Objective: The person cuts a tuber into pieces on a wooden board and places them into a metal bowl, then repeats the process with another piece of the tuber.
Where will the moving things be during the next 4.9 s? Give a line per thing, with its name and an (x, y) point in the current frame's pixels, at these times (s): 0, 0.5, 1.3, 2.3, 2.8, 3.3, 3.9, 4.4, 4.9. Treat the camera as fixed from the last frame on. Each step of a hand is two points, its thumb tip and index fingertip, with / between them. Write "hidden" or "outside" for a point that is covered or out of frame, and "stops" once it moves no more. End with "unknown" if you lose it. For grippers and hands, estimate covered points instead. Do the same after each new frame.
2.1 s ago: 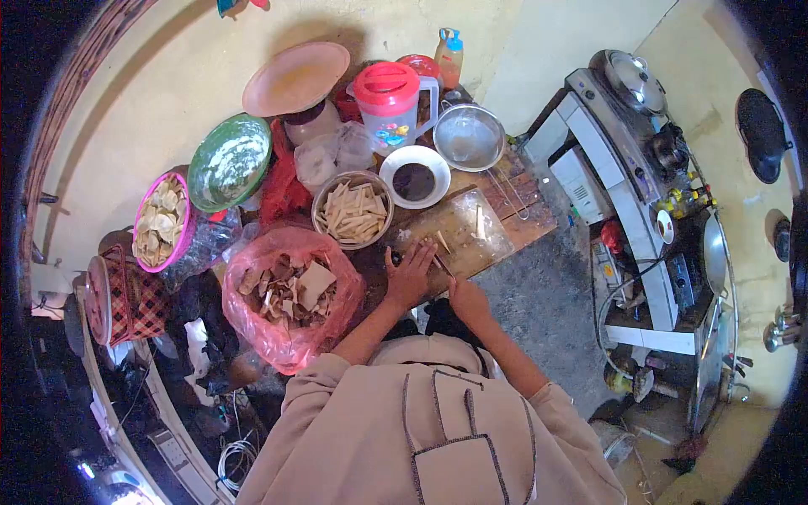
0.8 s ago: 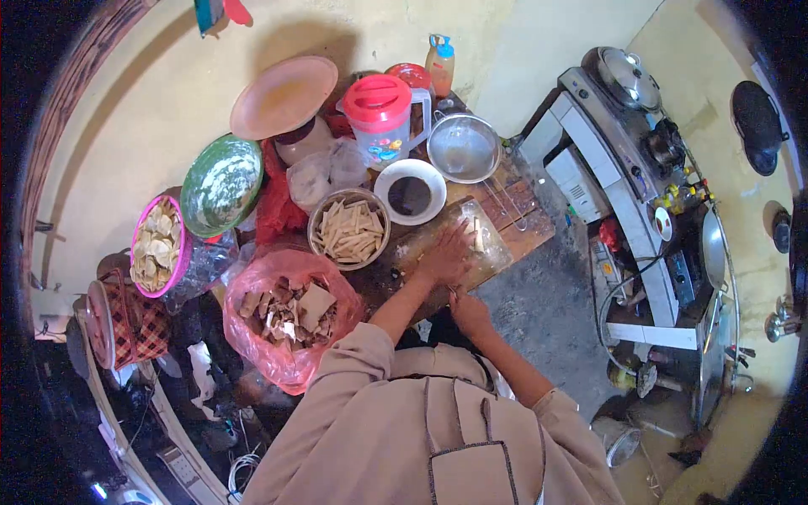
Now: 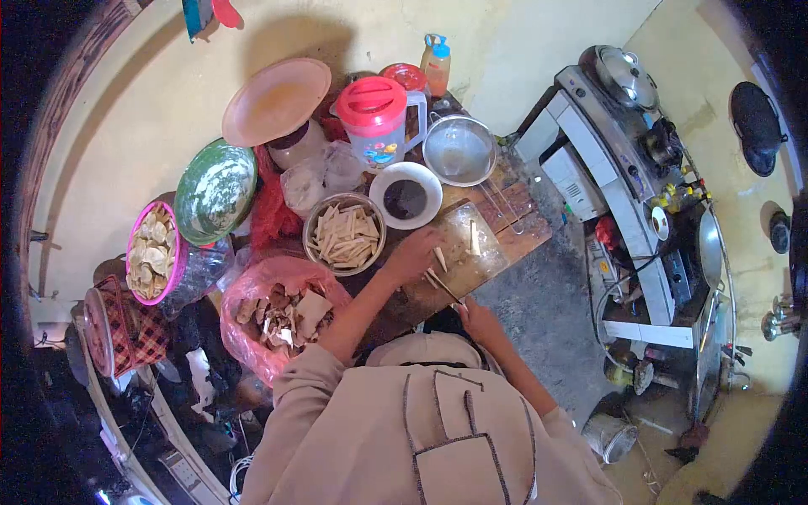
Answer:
kitchen knife: (446, 289) (471, 274) (481, 270) (453, 254) (443, 283) (447, 292) (447, 282) stops
bunch of pale tuber sticks: (436, 268) (442, 275) (351, 230) hidden hidden hidden hidden hidden hidden
pale peeled tuber wedge: (473, 236) (473, 236) (473, 236) (473, 236) (435, 274) hidden hidden (436, 270) (437, 277)
left hand: (433, 258)/(444, 238) (431, 273)/(439, 263) (372, 250)/(362, 241) (419, 310)/(421, 297) (439, 228)/(440, 221) (470, 242)/(469, 230) (473, 260)/(466, 250) (421, 253)/(424, 252) (433, 239)/(436, 234)
right hand: (461, 306)/(469, 305) (484, 301)/(491, 302) (492, 299)/(499, 306) (446, 274)/(456, 275) (449, 307)/(458, 308) (447, 307)/(457, 306) (444, 305)/(455, 308) (461, 289)/(460, 293) (451, 295)/(449, 299)

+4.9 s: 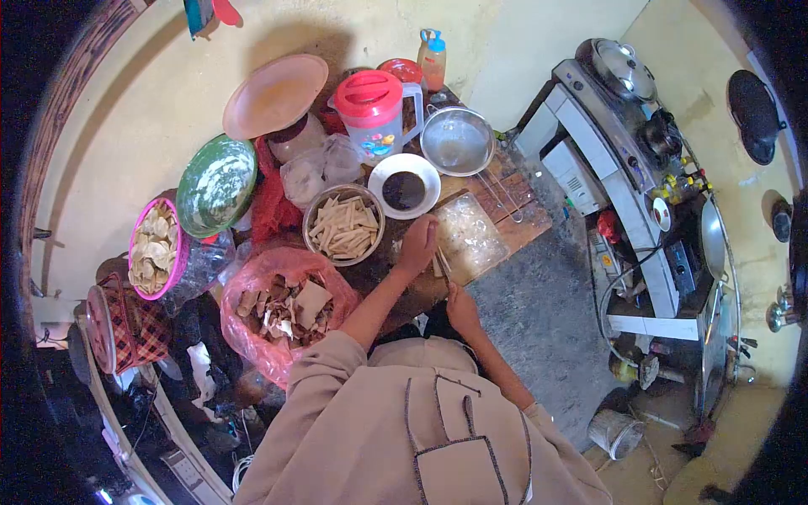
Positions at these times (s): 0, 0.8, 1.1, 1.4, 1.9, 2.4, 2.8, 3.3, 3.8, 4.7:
left hand: (431, 227)/(434, 222) (476, 256)/(472, 238) (477, 259)/(474, 241) (462, 262)/(459, 246) (418, 238)/(420, 235) (436, 283)/(436, 257) (433, 288)/(436, 273) (435, 287)/(432, 281) (430, 258)/(426, 253) (474, 252)/(468, 235)

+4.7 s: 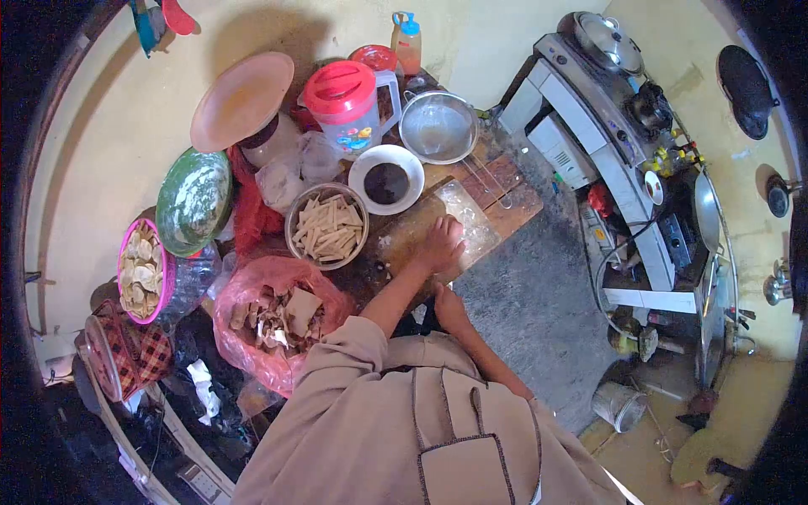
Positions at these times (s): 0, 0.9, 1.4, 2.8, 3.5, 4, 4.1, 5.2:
kitchen knife: hidden (431, 270) (459, 252) (440, 232) (421, 235) (371, 284) (371, 283) (441, 290)
pale peeled tuber wedge: hidden (433, 255) (439, 248) (325, 203) hidden hidden hidden hidden
left hand: (463, 243)/(456, 226) (413, 242)/(411, 235) (440, 258)/(420, 249) (337, 207)/(332, 200) (237, 314)/(232, 308) (242, 317)/(228, 307) (241, 318)/(228, 309) (338, 285)/(341, 282)
right hand: (438, 285)/(434, 289) (438, 285)/(439, 291) (470, 274)/(468, 294) (453, 250)/(460, 267) (430, 256)/(432, 272) (381, 303)/(382, 319) (382, 302)/(383, 318) (429, 317)/(436, 323)

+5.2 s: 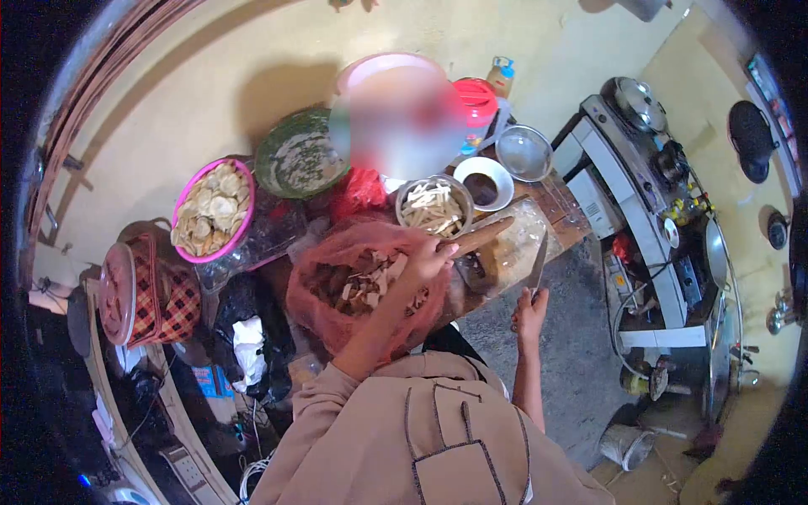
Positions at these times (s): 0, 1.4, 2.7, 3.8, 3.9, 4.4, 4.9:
kitchen knife: (538, 265) hidden (528, 250) (522, 253) (518, 242) (516, 242) (527, 252)
long brown tuber: (480, 236) (534, 232) hidden (525, 230) (518, 238) (512, 249) (530, 231)
left hand: (455, 249)/(452, 252) (550, 241)/(548, 223) (544, 223)/(546, 207) (530, 230)/(520, 219) (523, 252)/(510, 242) (515, 256)/(504, 245) (548, 223)/(542, 204)
right hand: (526, 288)/(529, 295) (527, 268)/(531, 269) (528, 258)/(532, 258) (527, 260)/(531, 261) (530, 260)/(533, 262) (525, 258)/(525, 263) (528, 261)/(532, 265)

